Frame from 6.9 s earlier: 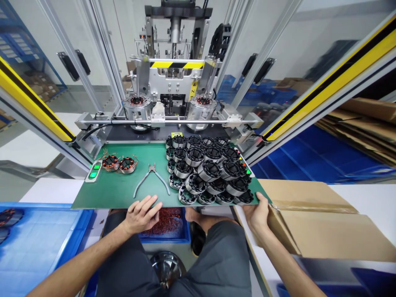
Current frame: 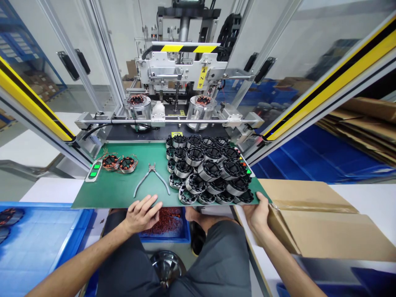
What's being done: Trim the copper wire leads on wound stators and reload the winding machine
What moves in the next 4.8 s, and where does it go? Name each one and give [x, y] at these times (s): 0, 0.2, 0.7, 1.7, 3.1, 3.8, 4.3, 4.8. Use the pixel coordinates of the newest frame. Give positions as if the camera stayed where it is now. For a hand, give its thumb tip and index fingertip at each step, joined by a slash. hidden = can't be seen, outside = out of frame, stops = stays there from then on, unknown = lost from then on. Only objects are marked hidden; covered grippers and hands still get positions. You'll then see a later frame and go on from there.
blue-handled cutting pliers: [152, 176] [152, 176] [152, 176] [152, 176] [152, 176] [152, 176] [152, 176] [142, 185]
left hand: [157, 208]/[161, 203] [157, 208]/[161, 204] [157, 208]/[161, 203] [158, 208]/[161, 203] [157, 208]/[163, 204] [159, 211]/[163, 204] [141, 185]/[135, 177] [129, 188]/[129, 189]

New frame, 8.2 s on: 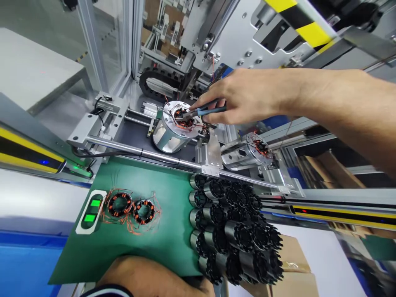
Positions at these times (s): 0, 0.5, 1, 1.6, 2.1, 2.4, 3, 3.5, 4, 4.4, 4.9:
blue-handled cutting pliers: [201, 111] [197, 112] outside [292, 270] [292, 279] stops
copper-wound stator: [183, 118] [183, 118] [183, 118] [183, 118] [183, 118] [179, 109] [196, 120] [105, 228] [112, 245] stops
copper-wound stator: [260, 146] [260, 146] [260, 146] [260, 146] [260, 146] [258, 143] [286, 146] [135, 248] [142, 245] stops
right hand: [197, 122]/[196, 109] [189, 125]/[199, 111] [358, 283]/[344, 252] [289, 271]/[289, 261] [314, 193]/[316, 167] [248, 163]/[250, 153] [268, 165]/[269, 157] [137, 277]/[136, 252] outside/[291, 287] [284, 295]/[276, 275] unknown

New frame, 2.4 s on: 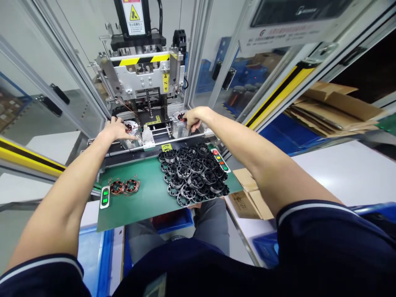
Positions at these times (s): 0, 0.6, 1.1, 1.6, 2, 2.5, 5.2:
copper-wound stator: [128, 127] [106, 133] [116, 199] [118, 203] stops
copper-wound stator: [183, 118] [177, 115] [132, 200] stops
unwound black and steel stator: hidden hidden hidden hidden [222, 179] [238, 215] [184, 123]
unwound black and steel stator: hidden hidden hidden hidden [195, 181] [204, 229] [133, 201]
left hand: [138, 138]/[126, 131] [116, 144]/[105, 144] [121, 211]/[119, 207] [181, 202]/[180, 189] [201, 191]/[197, 186] [211, 246]/[198, 240] [120, 199]/[142, 192]
right hand: [183, 132]/[186, 126] [171, 129]/[177, 124] [135, 211]/[136, 205] [219, 195]/[216, 182] [212, 187]/[212, 181] [243, 213]/[220, 189] [192, 133]/[181, 128]

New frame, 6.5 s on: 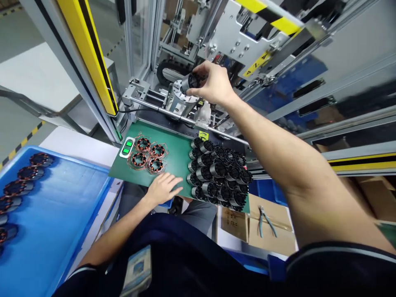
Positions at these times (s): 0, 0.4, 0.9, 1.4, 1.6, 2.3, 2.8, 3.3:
copper-wound stator: [139, 159] [139, 159] [139, 159] [139, 159] [139, 159] [139, 159] [135, 157] [119, 201]
unwound black and steel stator: [192, 83] [191, 84] [189, 84] [186, 89] [186, 85] stops
left hand: [182, 187]/[182, 179] [182, 184]/[179, 182] [181, 183]/[179, 183] [182, 182]/[178, 181] [180, 182]/[178, 181] [134, 173]/[121, 163] [141, 158]/[122, 150] [130, 189]/[116, 174]
right hand: [181, 95]/[189, 75] [180, 95]/[186, 82] [177, 87]/[182, 80] [172, 109]/[181, 83] [173, 108]/[180, 83] [239, 112]/[247, 103] [288, 172]/[281, 151] [246, 195]/[243, 182]

